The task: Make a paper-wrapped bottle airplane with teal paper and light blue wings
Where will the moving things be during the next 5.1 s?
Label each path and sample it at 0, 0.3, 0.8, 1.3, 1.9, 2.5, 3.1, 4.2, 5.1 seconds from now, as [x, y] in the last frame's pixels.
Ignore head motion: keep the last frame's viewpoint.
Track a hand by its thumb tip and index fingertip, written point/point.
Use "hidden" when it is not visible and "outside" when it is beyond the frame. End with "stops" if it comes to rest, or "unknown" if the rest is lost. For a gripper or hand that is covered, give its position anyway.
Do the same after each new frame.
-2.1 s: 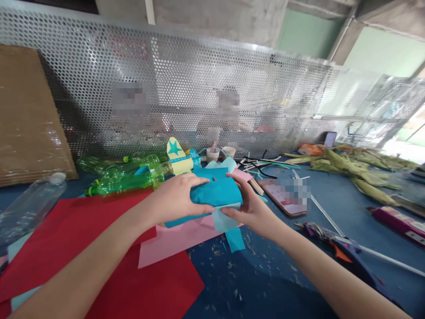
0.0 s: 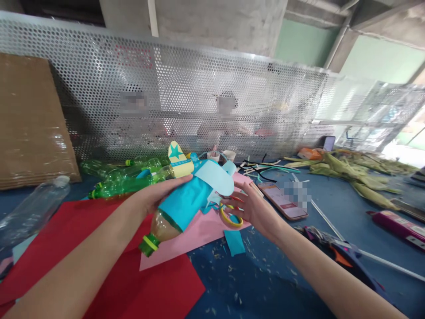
teal-wrapped bottle airplane with light blue wings: [186, 202] [177, 196] [185, 207] [193, 241] [196, 262] [196, 254] [196, 251] [212, 188] [203, 187]
left hand: [196, 177]/[200, 187] [187, 170]/[199, 186] [194, 179]/[207, 214] unknown
right hand: [242, 179]/[229, 183] [238, 184]/[230, 188] [227, 204]/[227, 182] [231, 196]/[232, 200] [233, 194]/[235, 202] [227, 215]/[226, 215] [234, 193]/[234, 208] [244, 185]/[239, 181] [225, 202]/[224, 203]

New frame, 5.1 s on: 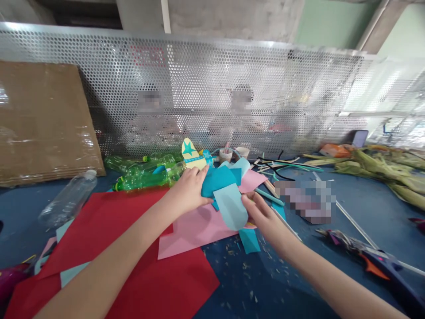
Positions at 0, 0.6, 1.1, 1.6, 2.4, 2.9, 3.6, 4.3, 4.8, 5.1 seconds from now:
teal-wrapped bottle airplane with light blue wings: [216, 183] [231, 187] [238, 184] [227, 193] [219, 195] [215, 193] [193, 181] [189, 190] [186, 187] [190, 191]
left hand: [213, 200]/[209, 165] [205, 206]/[207, 160] [215, 195]/[214, 173] [198, 211]/[208, 179] [191, 210]/[203, 182] [187, 206]/[197, 182] [180, 189]/[176, 180] [183, 196]/[176, 184] [182, 203]/[185, 172] [207, 180]/[205, 172]
right hand: [239, 198]/[238, 199] [254, 187]/[256, 179] [258, 184]/[259, 176] [253, 189]/[257, 173] [249, 198]/[250, 175] [247, 195]/[249, 177] [247, 196]/[248, 187] [235, 212]/[233, 210] [226, 246]/[221, 250] [229, 233]/[235, 235]

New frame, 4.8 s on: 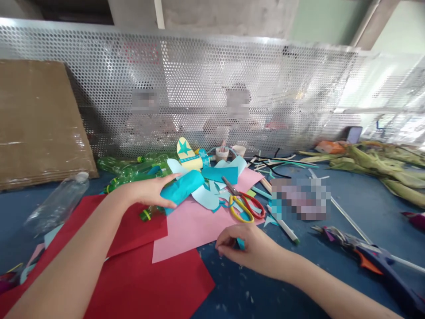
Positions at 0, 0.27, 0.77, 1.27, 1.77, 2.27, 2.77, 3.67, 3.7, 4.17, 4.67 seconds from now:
teal-wrapped bottle airplane with light blue wings: [181, 189] [182, 193] [186, 185] [186, 185] [183, 186] [175, 195] [174, 199] stops
left hand: [177, 205]/[180, 173] [202, 181]/[200, 173] [217, 213]/[214, 217] [192, 208]/[190, 213] [186, 198]/[179, 182] [174, 205]/[174, 179] [213, 205]/[211, 205] [223, 231]/[215, 213] [224, 229]/[215, 214] [203, 210]/[211, 214] [249, 247]/[246, 245]
right hand: [221, 248]/[217, 252] [224, 235]/[230, 237] [230, 213]/[231, 223] [224, 300]/[220, 292] [232, 287]/[225, 274] [235, 293]/[226, 280] [222, 310]/[236, 292] [219, 314]/[229, 311] [218, 311]/[226, 309] [217, 304]/[213, 297] [231, 245]/[224, 250]

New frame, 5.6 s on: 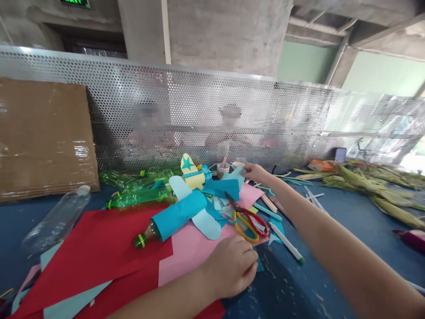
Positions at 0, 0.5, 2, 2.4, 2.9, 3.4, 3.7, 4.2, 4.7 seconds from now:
teal-wrapped bottle airplane with light blue wings: [179, 214] [179, 214] [192, 205] [195, 221] [190, 206] [190, 211] [193, 211] [189, 221] [189, 221]
rectangular teal paper sheet: [222, 188] [222, 188] [233, 179] [242, 165] [241, 163] [239, 163] [245, 162] [244, 161] [228, 220]
light blue paper offcut: [234, 175] [238, 170] [250, 185] stops
left hand: [257, 265]/[255, 267] [257, 265]/[256, 267] [188, 229]/[188, 192] [180, 242]/[190, 199] [191, 218]/[183, 186] [192, 226]/[185, 195] [197, 225]/[189, 195] [229, 205]/[222, 203] [206, 228]/[221, 251]
right hand: [238, 175]/[239, 172] [251, 167]/[252, 163] [243, 172]/[244, 169] [253, 163]/[255, 162] [256, 163]/[253, 160] [253, 163]/[250, 158] [257, 160]/[254, 153] [248, 160]/[242, 158] [243, 227]/[230, 221]

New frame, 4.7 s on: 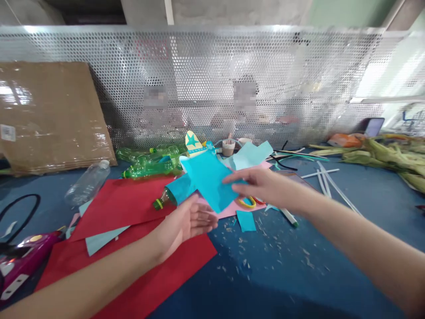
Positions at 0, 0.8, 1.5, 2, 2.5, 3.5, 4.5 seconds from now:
rectangular teal paper sheet: [212, 180] [232, 273] [236, 267] [237, 259] [235, 257] stops
left hand: [199, 191]/[212, 210] outside/[241, 305] [204, 293]/[215, 279] [198, 274]/[200, 254] [203, 258]/[201, 242] [206, 257]/[204, 252] [230, 306]/[234, 275]
right hand: [231, 190]/[221, 186] [279, 291]/[250, 274] [269, 290]/[263, 277] [265, 270]/[271, 261] [259, 253]/[272, 252] [268, 249]/[269, 254] [268, 254]/[266, 253]

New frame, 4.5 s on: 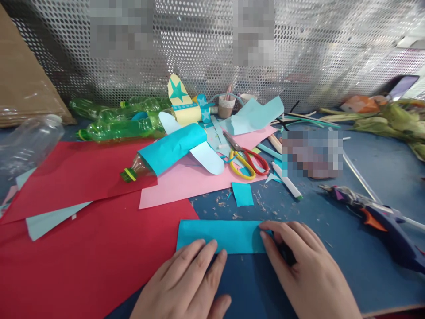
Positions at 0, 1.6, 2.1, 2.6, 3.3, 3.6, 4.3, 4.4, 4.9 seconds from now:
rectangular teal paper sheet: [222, 237] hidden hidden [226, 237] [228, 239] [236, 249] [198, 271] [195, 265] [198, 205]

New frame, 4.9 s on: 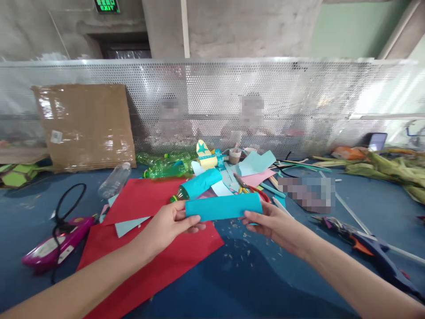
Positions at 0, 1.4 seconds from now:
left hand: [208, 217]/[204, 210] [175, 210]/[176, 189]
right hand: [243, 211]/[242, 209] [236, 201]/[237, 197]

